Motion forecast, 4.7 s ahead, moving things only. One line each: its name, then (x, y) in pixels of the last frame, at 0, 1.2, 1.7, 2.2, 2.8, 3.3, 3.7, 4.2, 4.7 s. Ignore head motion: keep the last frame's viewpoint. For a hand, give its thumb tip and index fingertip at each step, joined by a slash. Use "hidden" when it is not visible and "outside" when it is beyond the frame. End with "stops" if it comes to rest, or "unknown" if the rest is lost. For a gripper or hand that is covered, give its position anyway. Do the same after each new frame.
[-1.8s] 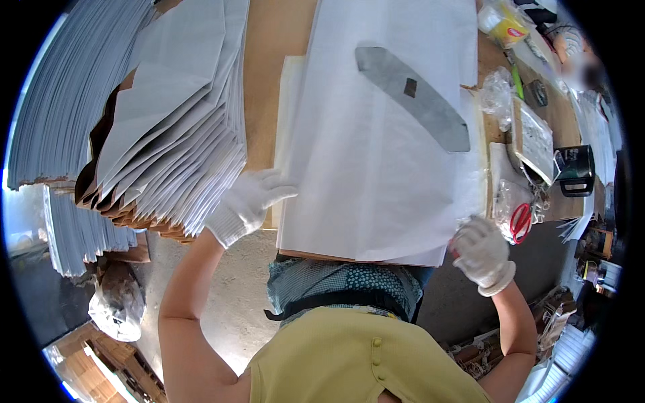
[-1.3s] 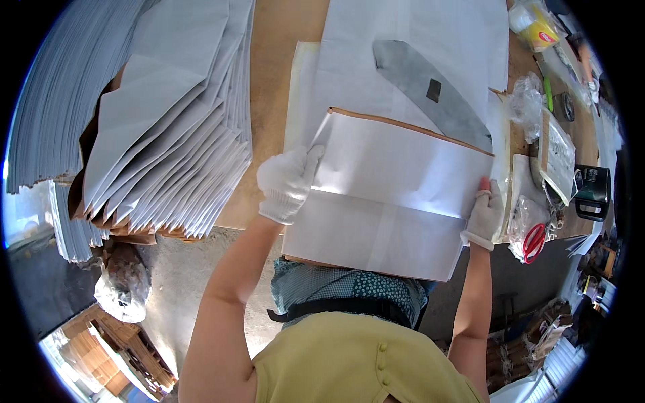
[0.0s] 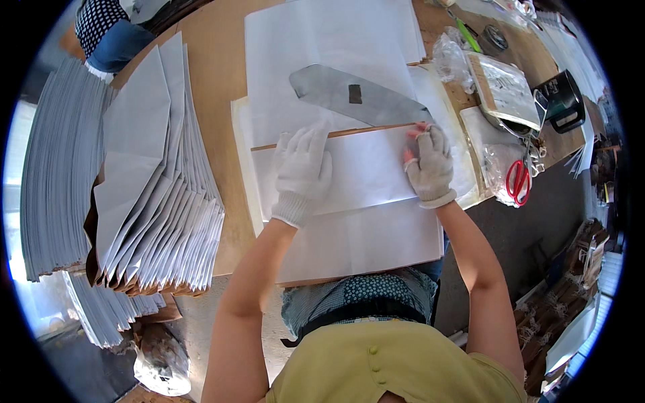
grey metal template plate: (358, 98) (358, 98) (358, 98) (358, 98) (358, 98) (358, 98) (358, 98) (356, 97) (382, 136)
white paper bag with brown lining: (338, 126) (350, 172) (346, 190) (342, 176) (340, 173) (343, 174) (350, 171) (334, 118) (345, 164)
left hand: (322, 157)/(328, 130) (381, 208)/(381, 192) (375, 165)/(358, 165) (347, 163)/(341, 150) (242, 176)/(272, 173) (301, 197)/(288, 168) (319, 197)/(295, 165) (336, 198)/(317, 164) (312, 232)/(296, 203)
right hand: (410, 153)/(414, 135) (420, 212)/(420, 195) (402, 222)/(405, 193) (385, 213)/(392, 176) (304, 213)/(300, 194) (371, 200)/(360, 181) (366, 281)/(353, 273) (394, 145)/(397, 125) (469, 147)/(465, 135)

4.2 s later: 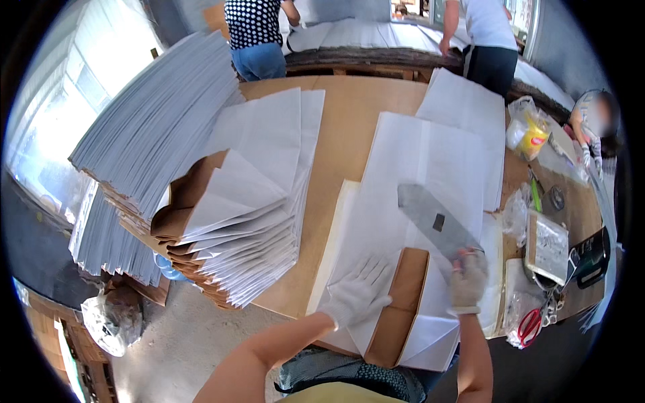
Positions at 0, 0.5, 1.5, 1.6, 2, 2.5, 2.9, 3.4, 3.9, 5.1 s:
grey metal template plate: (439, 223) (442, 261) (391, 305) (393, 305) (396, 297) (435, 302) (423, 304) (408, 305) (391, 307) (464, 290)
white paper bag with brown lining: (415, 232) (407, 272) (402, 275) (405, 271) (406, 270) (405, 263) (407, 250) (415, 217) (417, 216) (241, 163)
left hand: (392, 294)/(390, 263) (356, 312)/(357, 284) (353, 323)/(357, 318) (356, 324)/(360, 318) (369, 320)/(368, 309) (380, 293)/(386, 279) (384, 315)/(389, 312) (399, 301)/(400, 286) (329, 295)/(338, 291) (132, 212)/(129, 209)
right hand: (449, 272)/(459, 257) (504, 291)/(505, 280) (451, 308)/(456, 294) (448, 317)/(452, 300) (438, 336)/(444, 319) (435, 325)/(447, 284) (433, 320)/(436, 302) (408, 298)/(408, 281) (445, 326)/(458, 303) (444, 158)/(442, 155)

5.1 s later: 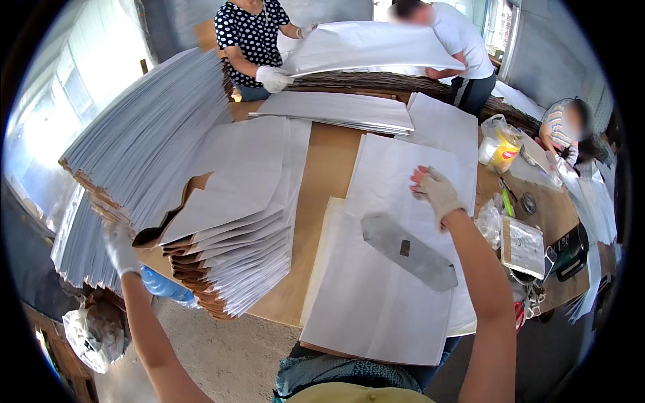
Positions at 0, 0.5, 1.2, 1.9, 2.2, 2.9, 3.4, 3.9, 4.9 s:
white paper bag with a small hole: (373, 48) (321, 147) (396, 166) (469, 228) (425, 246) (377, 273) (403, 270) (432, 206) (443, 194)
white paper bag with a torn seam: hidden hidden hidden hidden (437, 232) (373, 258) (405, 211) (424, 151) hidden
left hand: (122, 222)/(120, 219) (354, 291)/(359, 280) (357, 271)/(362, 264) (372, 276)/(363, 258) (388, 320)/(392, 297) (341, 299)/(331, 279) (337, 281)/(326, 258) (357, 173)/(359, 177) (392, 184)/(381, 169)
right hand: (419, 173)/(417, 171) (357, 156)/(342, 177) (475, 138)/(470, 131) (576, 182)/(571, 173) (490, 89)/(494, 99) (434, 320)/(440, 298) (465, 291)/(460, 280) (514, 227)/(518, 210) (528, 213)/(523, 210)

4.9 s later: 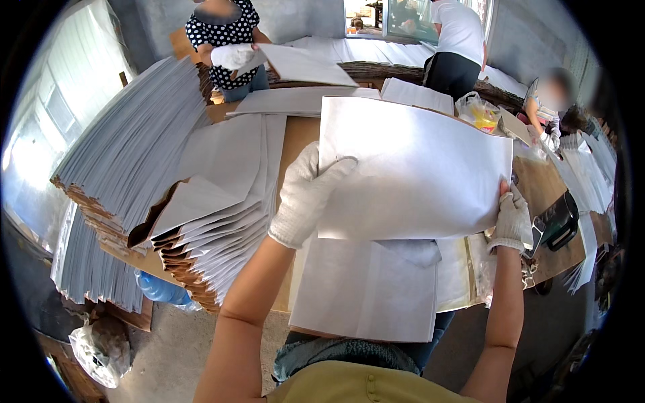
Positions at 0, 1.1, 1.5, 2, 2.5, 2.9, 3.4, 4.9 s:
white paper bag with a small hole: (413, 171) (366, 331) (399, 263) (423, 258) (426, 261) (390, 289) (335, 289) (354, 285)
white paper bag with a torn seam: hidden (370, 234) (382, 210) (389, 210) (392, 213) (387, 216) (373, 217) (361, 208)
left hand: (354, 163)/(344, 151) (327, 326)/(333, 317) (365, 262)/(364, 264) (386, 265)/(385, 269) (389, 271)/(388, 273) (359, 298)/(367, 295) (327, 286)/(330, 279) (303, 298)/(312, 284)
right hand: (505, 183)/(501, 181) (419, 368)/(394, 337) (448, 285)/(451, 269) (402, 292)/(408, 293) (400, 291)/(406, 292) (416, 307)/(420, 296) (444, 286)/(444, 274) (446, 232)/(446, 225)

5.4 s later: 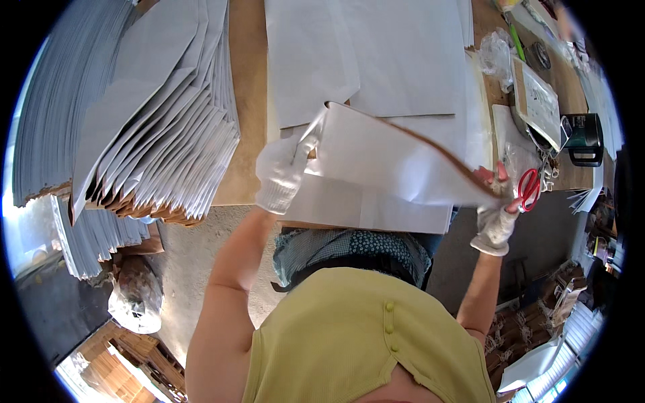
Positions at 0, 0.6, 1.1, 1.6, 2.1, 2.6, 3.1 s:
white paper bag with a small hole: (383, 161) (375, 141) (374, 141) (380, 149) (397, 252) stops
white paper bag with a torn seam: (363, 50) (363, 50) (363, 50) (363, 50) (367, 10) (404, 58) (391, 110)
left hand: (307, 141)/(305, 153) (310, 138)/(304, 154) (309, 136)/(304, 152) (272, 139)/(288, 157) (271, 109)/(272, 102) (288, 162)/(286, 162) (291, 196)/(287, 187)
right hand: (499, 183)/(497, 164) (466, 150)/(462, 156) (466, 152)/(461, 151) (473, 154)/(468, 160) (453, 110)/(455, 103) (474, 187)/(473, 182) (458, 226)/(451, 221)

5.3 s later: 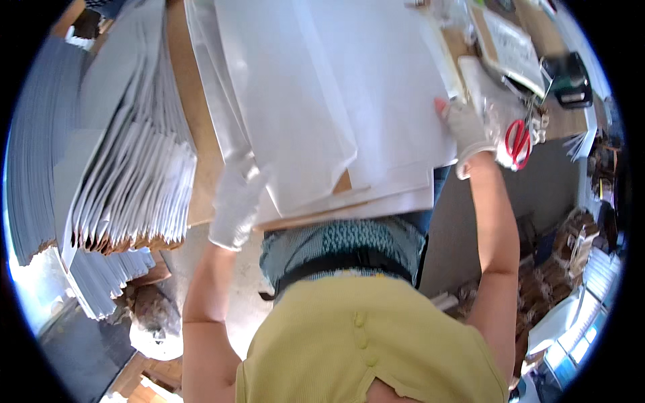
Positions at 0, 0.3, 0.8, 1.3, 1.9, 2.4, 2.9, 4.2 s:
white paper bag with a small hole: (358, 196) (285, 85) (124, 176) hidden (302, 51) (315, 51) outside (375, 56)
white paper bag with a torn seam: (328, 91) (386, 23) (413, 23) (516, 40) (322, 57) (314, 60) (348, 33) (369, 48)
left hand: (271, 168)/(259, 151) (308, 171)/(304, 157) (281, 71)/(245, 34) (317, 202)/(343, 181) (235, 68)/(246, 66) outside (217, 42)/(208, 48) (339, 165)/(344, 135)
right hand: (443, 115)/(448, 114) (521, 59)/(518, 48) unknown

